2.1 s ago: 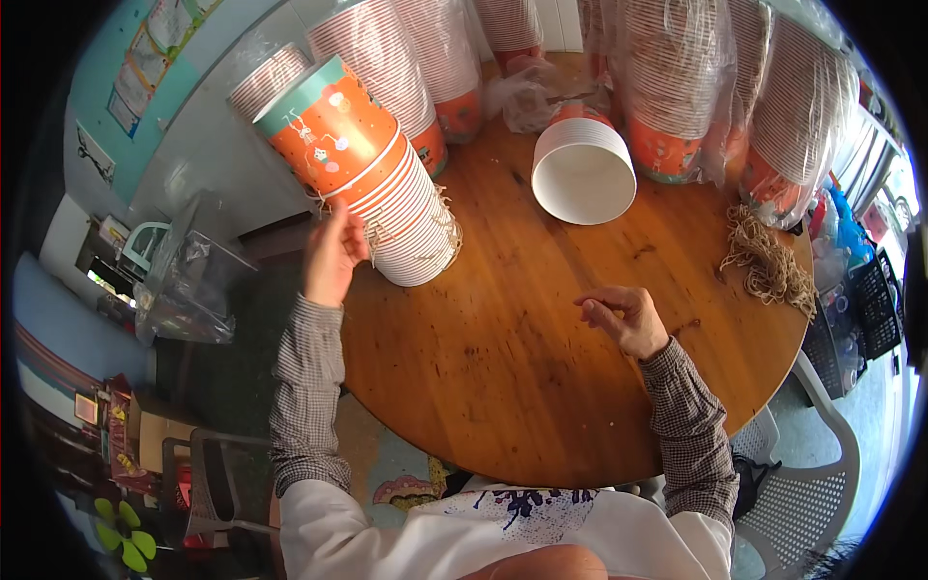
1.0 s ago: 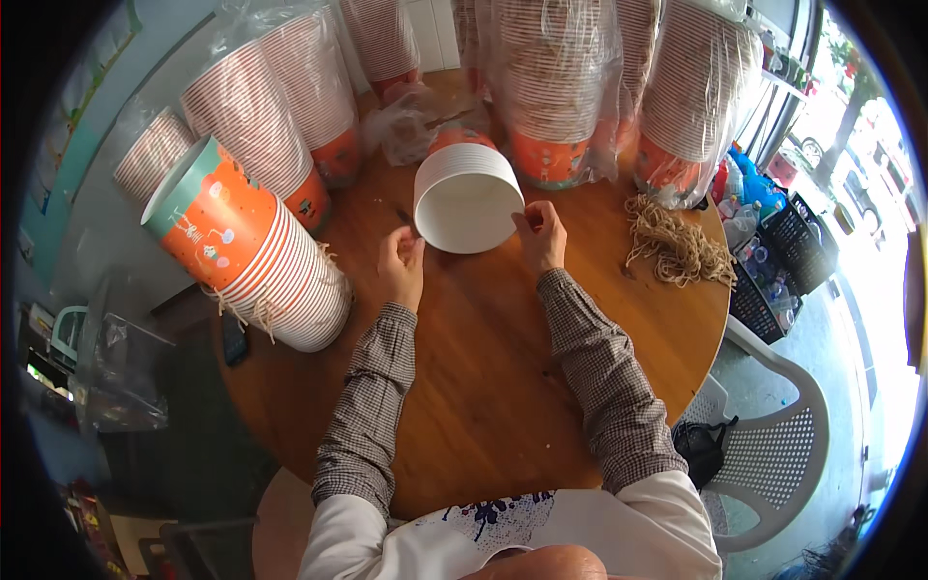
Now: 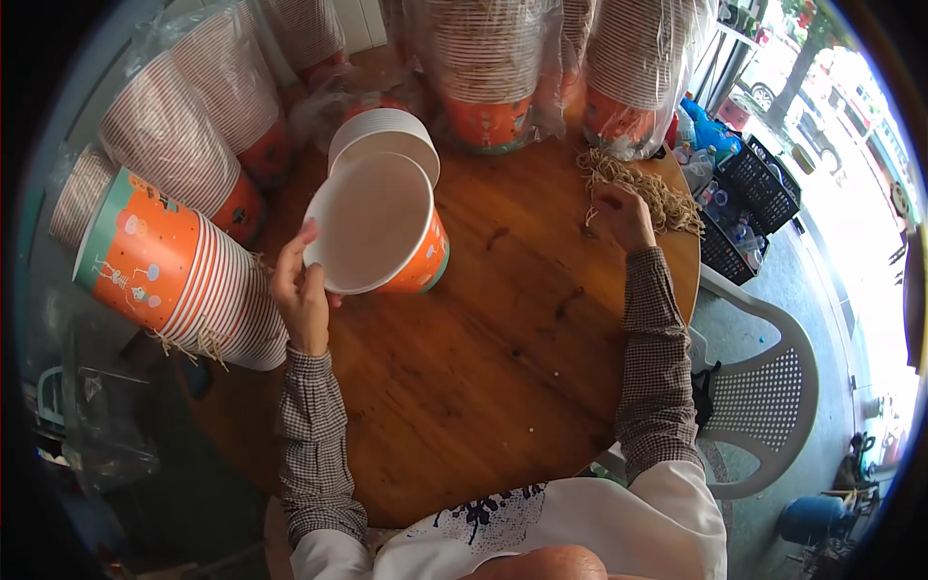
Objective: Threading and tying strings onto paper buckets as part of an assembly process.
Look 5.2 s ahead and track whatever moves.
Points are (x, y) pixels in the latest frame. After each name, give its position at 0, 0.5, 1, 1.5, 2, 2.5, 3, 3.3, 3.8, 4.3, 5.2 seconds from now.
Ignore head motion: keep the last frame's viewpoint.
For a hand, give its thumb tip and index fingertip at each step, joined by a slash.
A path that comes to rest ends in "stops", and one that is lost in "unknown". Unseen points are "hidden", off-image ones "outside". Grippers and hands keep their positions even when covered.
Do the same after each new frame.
orange paper bucket: (380, 228) (389, 235) (389, 235) (389, 235) (389, 235) (389, 235) (389, 235) (389, 235) (389, 235) (384, 228) (419, 244)
piece of twine: hidden hidden (567, 245) (566, 249) (543, 262) (565, 251) (565, 256) (562, 257) (560, 264) (573, 259) (533, 275)
bundle of twine: (647, 193) (642, 192) (618, 209) (618, 209) (628, 200) (619, 226) stops
left hand: (316, 256)/(312, 228) (433, 295)/(440, 284) (490, 273)/(497, 302) (487, 275)/(492, 301) (481, 286)/(477, 294) (472, 288)/(472, 298) (473, 291)/(468, 295) (467, 300)/(463, 300) (462, 313)/(456, 311) (436, 259)/(422, 222) (433, 314)/(429, 306)
right hand: (597, 197)/(598, 192) (588, 217)/(590, 213) (503, 279)/(504, 273) (500, 284)/(499, 277) (606, 203)/(610, 204) (492, 292)/(493, 281) (491, 295)/(492, 292) (486, 300)/(485, 291) (478, 308)/(476, 304) (499, 257)/(500, 263) (463, 324)/(462, 313)

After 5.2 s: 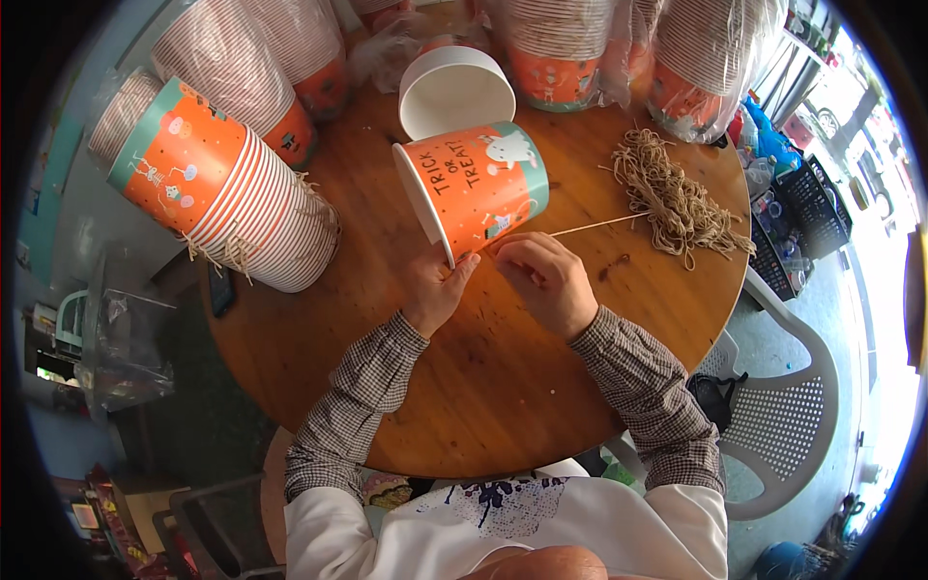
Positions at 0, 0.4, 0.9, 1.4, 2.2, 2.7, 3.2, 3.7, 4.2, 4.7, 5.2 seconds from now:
orange paper bucket: (471, 186) (480, 188) (483, 188) (487, 186) (502, 193) (496, 194) (501, 193) (501, 193) (501, 195) (470, 199) (421, 243)
piece of twine: (583, 228) (589, 238) (586, 238) (582, 242) (566, 261) (574, 263) (590, 262) (589, 262) (589, 263) (589, 265) (589, 252)
left hand: (475, 255)/(471, 248) (472, 258)/(469, 247) (476, 255)/(473, 234) (472, 256)/(473, 240) (490, 268)/(486, 250) (493, 285)/(488, 251) (483, 267)/(480, 257) (488, 271)/(485, 257) (494, 275)/(491, 257) (480, 266)/(489, 256) (499, 303)/(502, 298)
right hand: (504, 266)/(505, 255) (498, 283)/(496, 272) (496, 281)/(498, 270) (493, 288)/(492, 275) (471, 325)/(469, 315) (478, 321)/(468, 307) (502, 279)/(508, 269) (507, 271)/(516, 265) (508, 270)/(516, 263) (503, 271)/(508, 259) (506, 268)/(504, 255)

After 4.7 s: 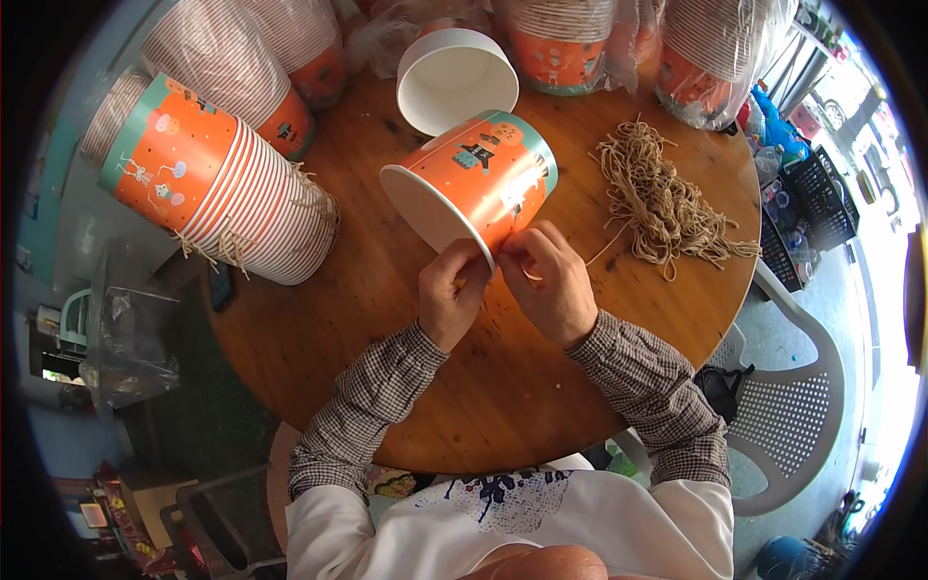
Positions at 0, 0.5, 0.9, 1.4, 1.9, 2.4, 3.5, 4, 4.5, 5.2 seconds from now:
orange paper bucket: (473, 186) (422, 232) (404, 242) (403, 240) (413, 235) (410, 239) (423, 240) (420, 242) (413, 249) (424, 246)
piece of twine: (597, 255) (598, 242) (565, 220) (618, 234) (612, 254) (614, 263) (543, 277) (541, 277) (611, 259) (549, 266)
bundle of twine: (661, 200) (661, 200) (698, 201) (709, 198) stops
left hand: (484, 255)/(493, 245) (503, 295)/(507, 290) (473, 250)/(472, 247) (484, 251)/(487, 242) (470, 248)/(473, 241) (494, 263)/(498, 256) (516, 277)/(516, 272) (518, 279)/(519, 275) (508, 281)/(521, 283) (501, 280)/(513, 287)
right hand: (507, 261)/(513, 249) (510, 258)/(509, 244) (646, 190)/(647, 183) (544, 262)/(537, 246) (505, 262)/(505, 229) (510, 261)/(510, 249) (561, 277)/(562, 259) (554, 276)/(558, 269) (540, 313)/(537, 306) (578, 268)/(581, 262)

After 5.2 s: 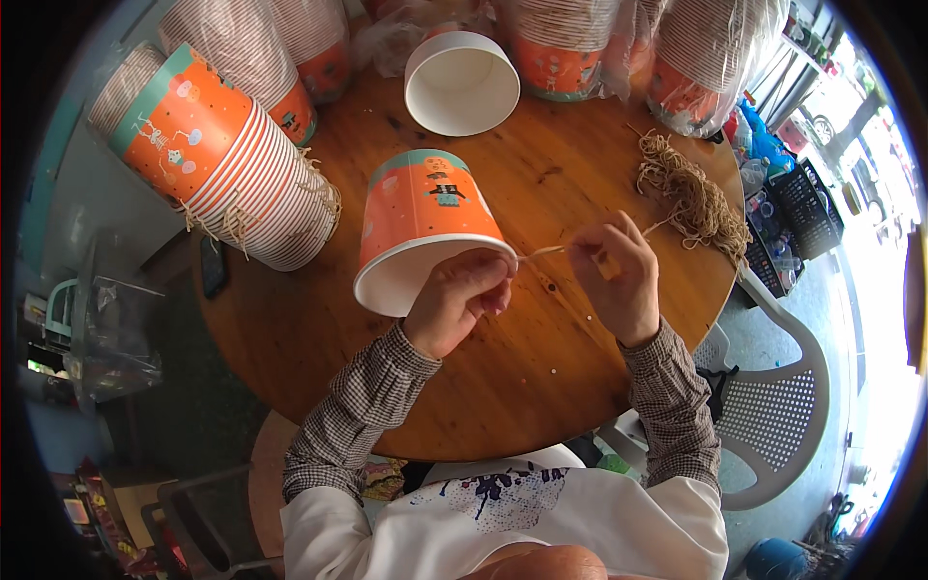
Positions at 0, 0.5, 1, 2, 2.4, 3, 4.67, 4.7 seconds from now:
orange paper bucket: (429, 229) (428, 232) (434, 230) (435, 234) (438, 229) (445, 229) (485, 212) (489, 211)
piece of twine: (548, 251) (559, 278) (528, 271) (528, 276) (543, 278) (541, 276) (611, 248) (613, 247)
left hand: (502, 263)/(512, 272) (526, 283)/(536, 282) (516, 271)/(520, 271) (513, 278)/(520, 280) (506, 266)/(516, 268) (519, 278)/(522, 275) (459, 272)/(471, 263) (455, 275)/(464, 269)
right hand: (575, 253)/(578, 247) (541, 281)/(539, 268) (538, 280)/(538, 270) (535, 283)/(534, 270) (539, 287)/(538, 265) (561, 269)/(563, 263) (768, 195)/(757, 184) (779, 190)/(768, 179)

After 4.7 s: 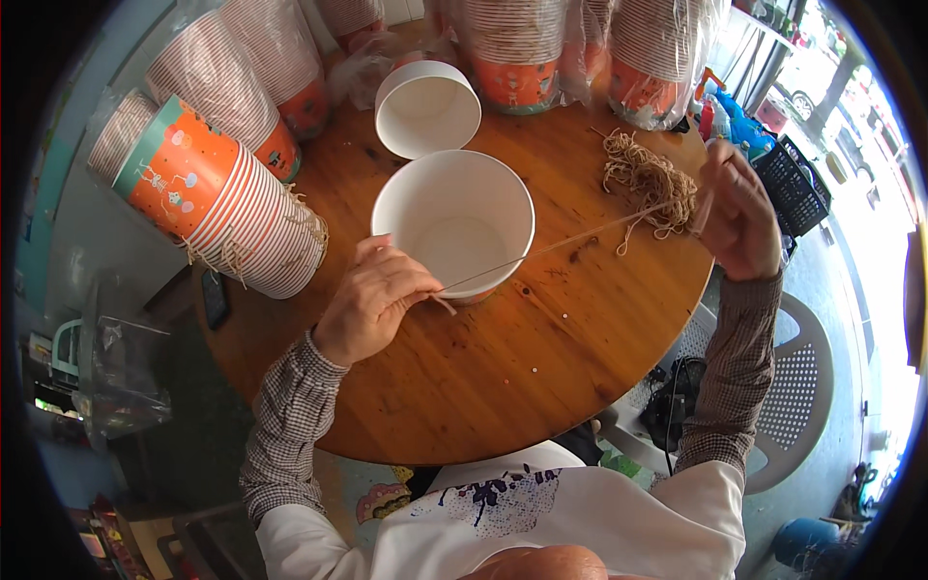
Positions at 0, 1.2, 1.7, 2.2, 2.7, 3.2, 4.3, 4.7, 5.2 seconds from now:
orange paper bucket: (454, 225) (418, 291) (418, 291) (437, 219) (435, 204) (431, 203) (429, 191) (426, 191) (424, 200)
piece of twine: (566, 242) (505, 303) (498, 211) (482, 190) (470, 189) (470, 193) (447, 144) (472, 142) (454, 158)
left hand: (429, 285)/(436, 279) (490, 256)/(484, 240) (485, 288)/(461, 248) (437, 271)/(417, 244) (454, 242)/(445, 246) (469, 238)/(458, 216) (427, 230)/(443, 190) (415, 223)/(410, 194) (443, 247)/(457, 221)
right hand: (728, 163)/(717, 154) (506, 223)/(498, 223) (520, 200)/(512, 203) (522, 204)/(517, 197) (473, 257)/(471, 244) (526, 215)/(525, 206) (480, 275)/(477, 268) (482, 273)/(485, 267) (460, 313)/(453, 301)

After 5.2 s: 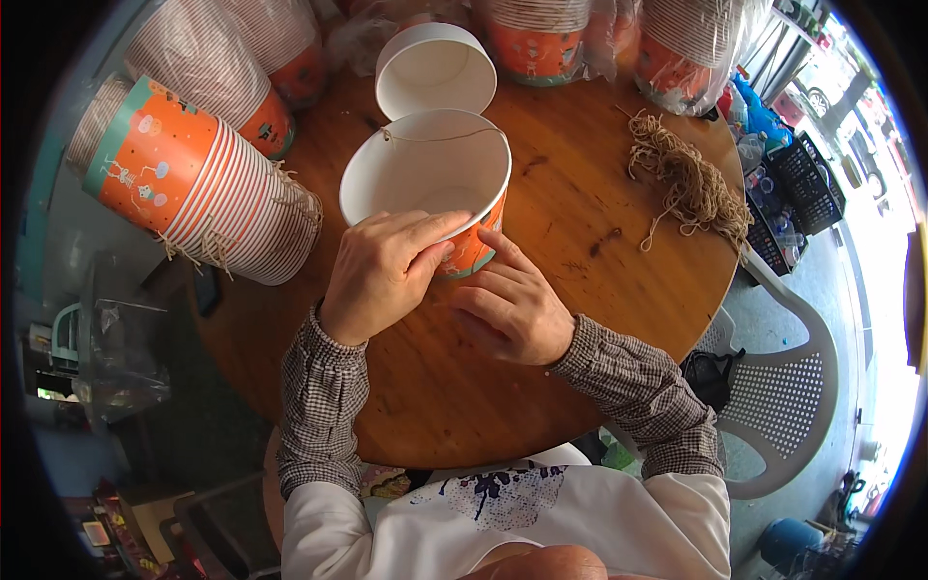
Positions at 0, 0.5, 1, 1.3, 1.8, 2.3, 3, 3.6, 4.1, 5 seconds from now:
orange paper bucket: (428, 186) (429, 186) (421, 183) (418, 181) (435, 164) (467, 163) (465, 161) (453, 172) (450, 177) (436, 210)
piece of twine: (464, 135) (460, 136) (453, 137) (455, 137) (460, 110) (504, 118) (501, 120) (481, 127) (476, 132) (463, 176)
left hand: (448, 241)/(466, 211) (452, 243)/(467, 214) (446, 238)/(460, 216) (446, 233)/(450, 222) (466, 238)/(453, 222) (477, 258)/(465, 253) (463, 227)/(471, 191) (462, 230)/(479, 210) (466, 235)/(480, 215) (477, 258)/(481, 251)
right hand: (467, 314)/(460, 303) (468, 316)/(459, 301) (474, 302)/(465, 289) (490, 244)/(485, 236) (510, 221)/(501, 226) (531, 217)/(522, 220) (531, 214)/(524, 218) (532, 214)/(523, 216) (520, 220)/(509, 224) (523, 179)/(525, 160)

